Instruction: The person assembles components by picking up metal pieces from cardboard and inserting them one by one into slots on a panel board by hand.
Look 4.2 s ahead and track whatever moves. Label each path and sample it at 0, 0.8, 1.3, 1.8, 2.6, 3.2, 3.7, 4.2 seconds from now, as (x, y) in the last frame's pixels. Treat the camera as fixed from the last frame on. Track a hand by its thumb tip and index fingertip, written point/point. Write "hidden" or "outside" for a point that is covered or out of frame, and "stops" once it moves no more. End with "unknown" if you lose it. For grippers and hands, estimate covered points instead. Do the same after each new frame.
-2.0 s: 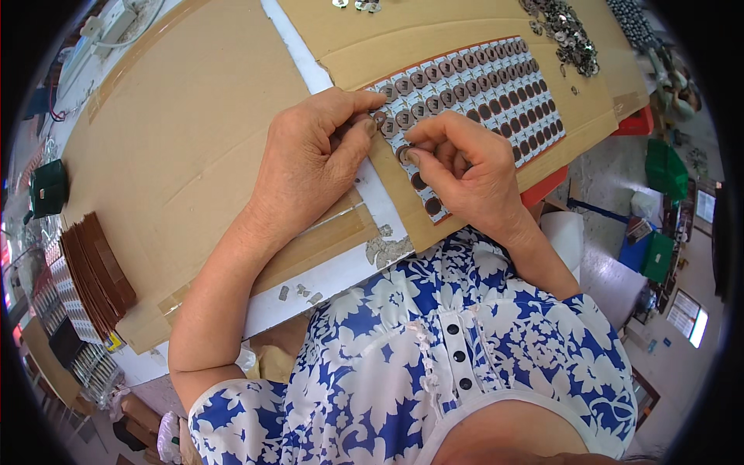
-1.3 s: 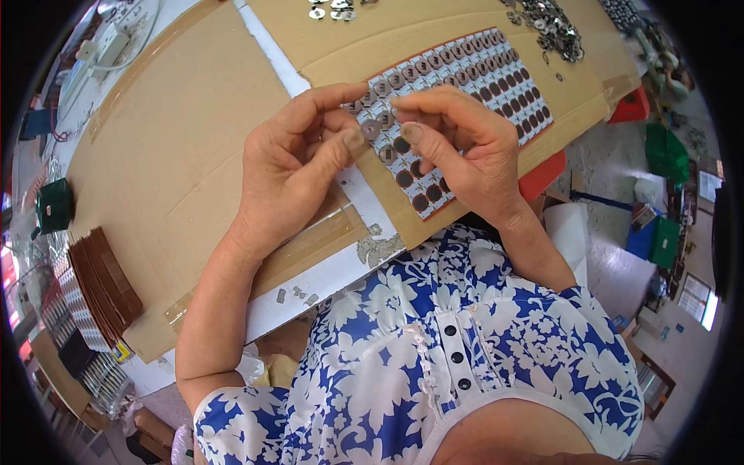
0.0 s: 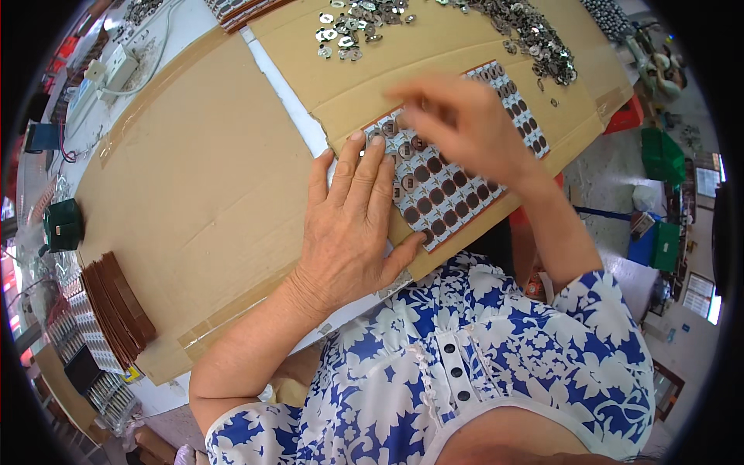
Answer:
round metal piece: hidden (405, 100) (452, 150) (433, 183) stops
round metal piece: hidden (410, 64) (407, 67) (407, 67) (409, 60) (456, 171) (446, 173) (444, 176)
left hand: (412, 236)/(389, 156) (415, 244)/(405, 167) (418, 259)/(428, 206) (414, 262)/(428, 213) (425, 267)/(441, 214) (419, 264)/(435, 211) stops
right hand: (406, 116)/(397, 103) (422, 79)/(418, 76) (456, 156)/(449, 147) (438, 184)/(439, 174) (420, 62)/(410, 52) (464, 171)/(457, 162) (451, 176)/(453, 170) (453, 183)/(446, 167)

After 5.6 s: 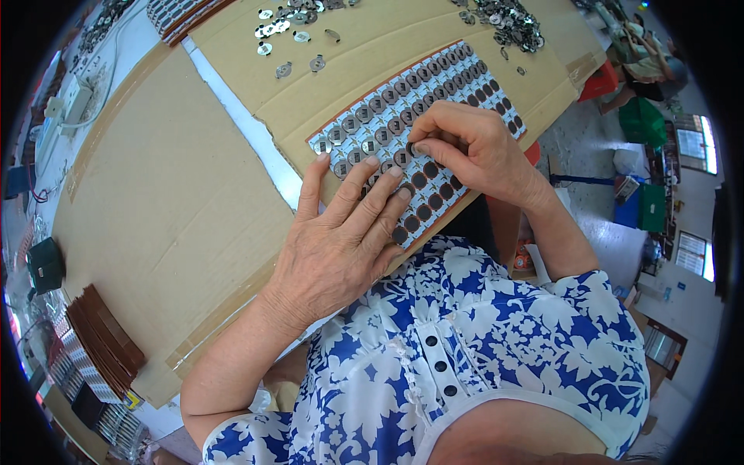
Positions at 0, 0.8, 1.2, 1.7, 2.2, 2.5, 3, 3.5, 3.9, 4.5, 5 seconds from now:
round metal piece: (332, 35) (332, 33) (369, 39) (432, 132) (424, 138) stops
round metal piece: (317, 64) (317, 64) (317, 64) (317, 64) (317, 64) (317, 64) (315, 58) (434, 126) stops
right hand: (423, 143)/(418, 136) (360, 34)/(353, 30) (377, 50)/(363, 39) (434, 136)/(427, 128) (430, 139)/(429, 132) (431, 139)/(425, 130) (322, 53)/(318, 46) (441, 129)/(442, 134) (436, 135)/(438, 128) (439, 141)/(437, 132) (321, 95)/(316, 86)

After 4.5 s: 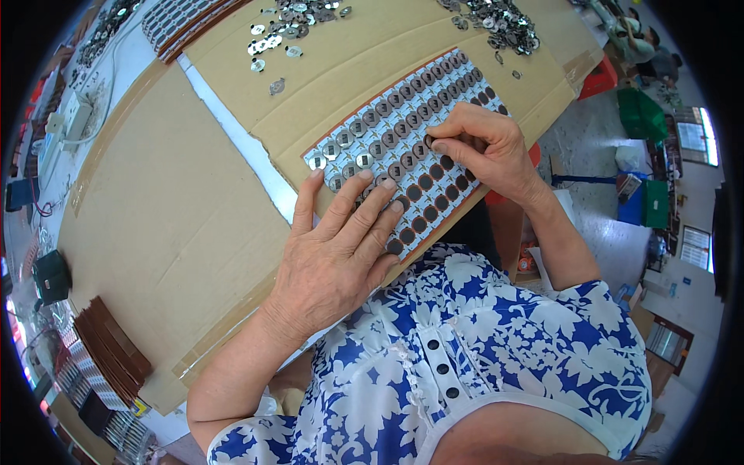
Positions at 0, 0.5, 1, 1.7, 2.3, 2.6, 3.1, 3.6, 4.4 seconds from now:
round metal piece: (277, 86) (277, 86) (397, 88) (429, 136) (425, 143) stops
round metal piece: (516, 74) (516, 74) (516, 74) (516, 74) (516, 74) (508, 71) (494, 63) (499, 69) (493, 70)
right hand: (438, 150)/(436, 140) (318, 108)/(314, 99) (403, 90)/(395, 86) (423, 137)/(429, 130) (436, 137)/(440, 122) (510, 74)/(513, 68) (488, 64)/(499, 68) (495, 73)/(500, 76) (492, 71)/(502, 77)

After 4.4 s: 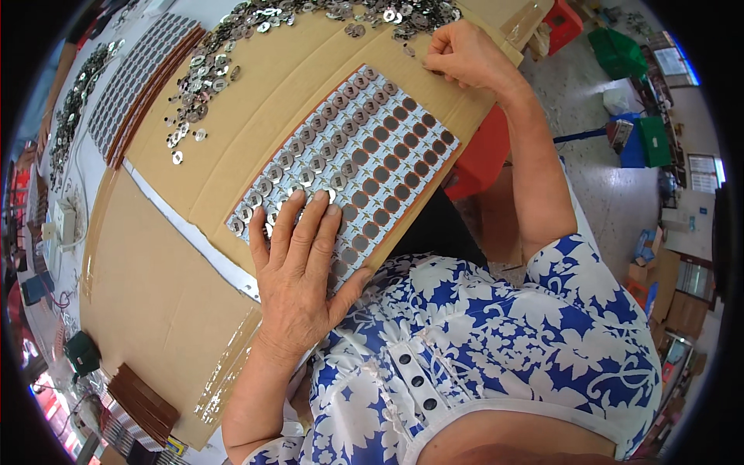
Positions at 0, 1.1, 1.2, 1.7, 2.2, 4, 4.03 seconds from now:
round metal piece: (427, 60) (363, 155) stops
round metal piece: (408, 50) (408, 50) (408, 50) (405, 48) (419, 44) (375, 154) (375, 154)
right hand: (426, 63)/(439, 64) (374, 158)/(375, 152) (371, 161)/(373, 157) (411, 53)/(406, 43) (429, 55)/(419, 47) (378, 42)/(370, 38) (381, 46)/(373, 41)

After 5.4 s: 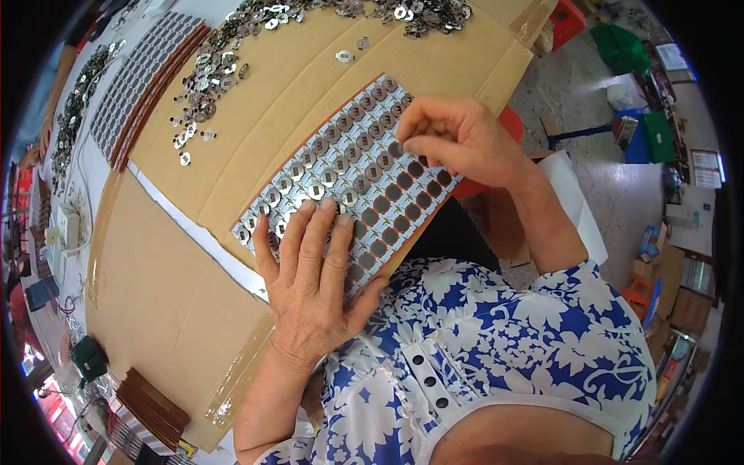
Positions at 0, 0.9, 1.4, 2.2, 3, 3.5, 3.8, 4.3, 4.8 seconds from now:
round metal piece: (396, 149) (398, 151) (375, 143) stops
round metal piece: (344, 56) (344, 56) (345, 58) (411, 142) (386, 131) stops
round metal piece: (363, 44) (363, 44) (363, 44) (363, 44) (363, 44) (429, 98) (421, 134) (421, 139) (396, 120)
left hand: (375, 279)/(346, 222) (377, 276)/(358, 218) (377, 277)/(361, 219) unknown
right hand: (409, 140)/(403, 137) (408, 153)/(403, 147) (351, 52)/(342, 42) (418, 140)/(412, 135) (391, 45)/(390, 44) (434, 95)/(421, 85) (424, 132)/(418, 125) (422, 146)/(417, 133) (428, 68)/(416, 58)

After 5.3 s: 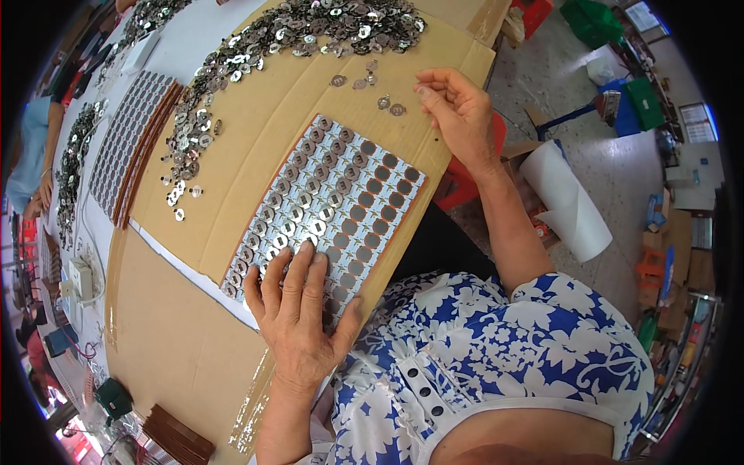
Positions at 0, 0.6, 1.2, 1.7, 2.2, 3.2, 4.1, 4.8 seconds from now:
round metal piece: (384, 103) (380, 103) (367, 144) (368, 144) (363, 139) hidden hidden hidden
round metal piece: (398, 110) (398, 110) (398, 110) (398, 110) (398, 110) (287, 309) (303, 308) (303, 308)
round metal piece: (196, 191) (196, 191) (196, 191) (196, 191) (196, 191) (196, 191) (196, 191) (307, 284)
left hand: (352, 302)/(320, 259) (353, 296)/(321, 255) (351, 297)/(321, 253) (353, 294)/(321, 252) (351, 287)/(319, 249) (276, 296)/(250, 260) (299, 298)/(274, 259) (296, 291)/(272, 251)
right hand: (423, 88)/(417, 81) (380, 102)/(382, 98) (376, 146)/(369, 139) (376, 144)/(374, 138) (422, 110)/(423, 105) (309, 294)/(302, 293) (237, 185)/(227, 180) (330, 270)/(323, 270)

